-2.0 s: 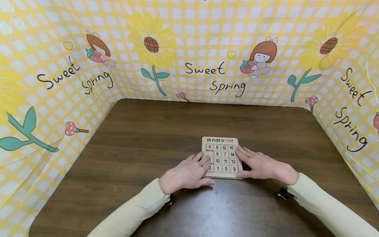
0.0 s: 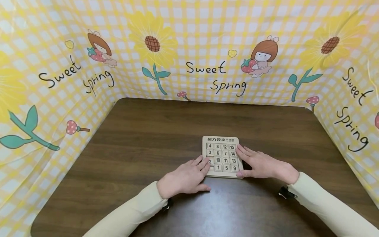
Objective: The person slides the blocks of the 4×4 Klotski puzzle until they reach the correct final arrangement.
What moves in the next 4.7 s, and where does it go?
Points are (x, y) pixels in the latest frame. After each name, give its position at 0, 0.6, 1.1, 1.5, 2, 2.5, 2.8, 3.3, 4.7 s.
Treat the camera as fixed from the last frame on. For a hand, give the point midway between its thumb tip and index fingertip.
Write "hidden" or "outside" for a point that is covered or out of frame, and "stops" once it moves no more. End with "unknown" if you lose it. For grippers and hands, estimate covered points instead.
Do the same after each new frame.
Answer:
wooden tile numbered 1: (219, 168) (219, 168) (218, 167) (213, 168) (211, 168) hidden hidden hidden hidden
left hand: (204, 174) (209, 175) (212, 179) (208, 178) (205, 178) (221, 181) (222, 181) (215, 179) (223, 179)

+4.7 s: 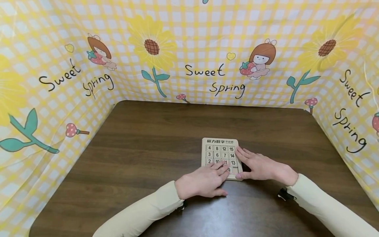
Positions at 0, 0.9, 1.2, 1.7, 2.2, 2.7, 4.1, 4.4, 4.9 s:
wooden tile numbered 13: (233, 163) (233, 163) (233, 162) (234, 166) (234, 170) stops
left hand: (222, 181) (222, 173) (225, 171) (225, 177) (225, 182) (225, 169) (226, 174) (228, 167) (226, 158)

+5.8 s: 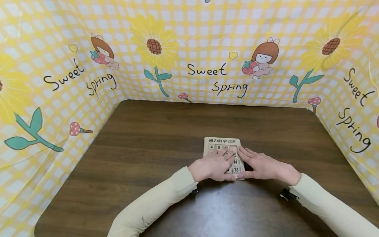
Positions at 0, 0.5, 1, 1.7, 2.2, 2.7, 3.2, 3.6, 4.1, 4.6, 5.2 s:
wooden tile numbered 12: (226, 147) (226, 148) (229, 148) (233, 148) stops

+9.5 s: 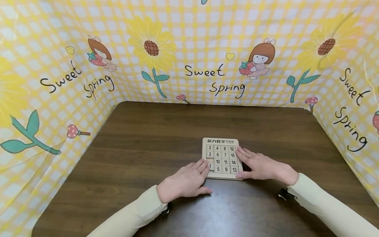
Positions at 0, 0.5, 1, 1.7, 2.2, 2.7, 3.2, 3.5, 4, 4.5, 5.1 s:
wooden tile numbered 9: (226, 169) (226, 169) (226, 169) (226, 169) (226, 169) (226, 169) (225, 170) (220, 169) (217, 170) hidden hidden
left hand: (204, 176) (204, 168) (214, 179) (212, 179) (206, 179) (217, 181) (219, 181) (214, 181) (212, 179) (226, 180) unknown

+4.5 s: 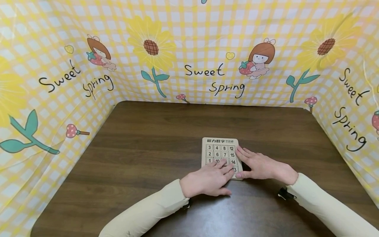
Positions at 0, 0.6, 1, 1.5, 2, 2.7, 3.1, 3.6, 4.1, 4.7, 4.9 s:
wooden tile numbered 13: (234, 170) (229, 170) (226, 169) hidden hidden hidden hidden hidden hidden hidden hidden

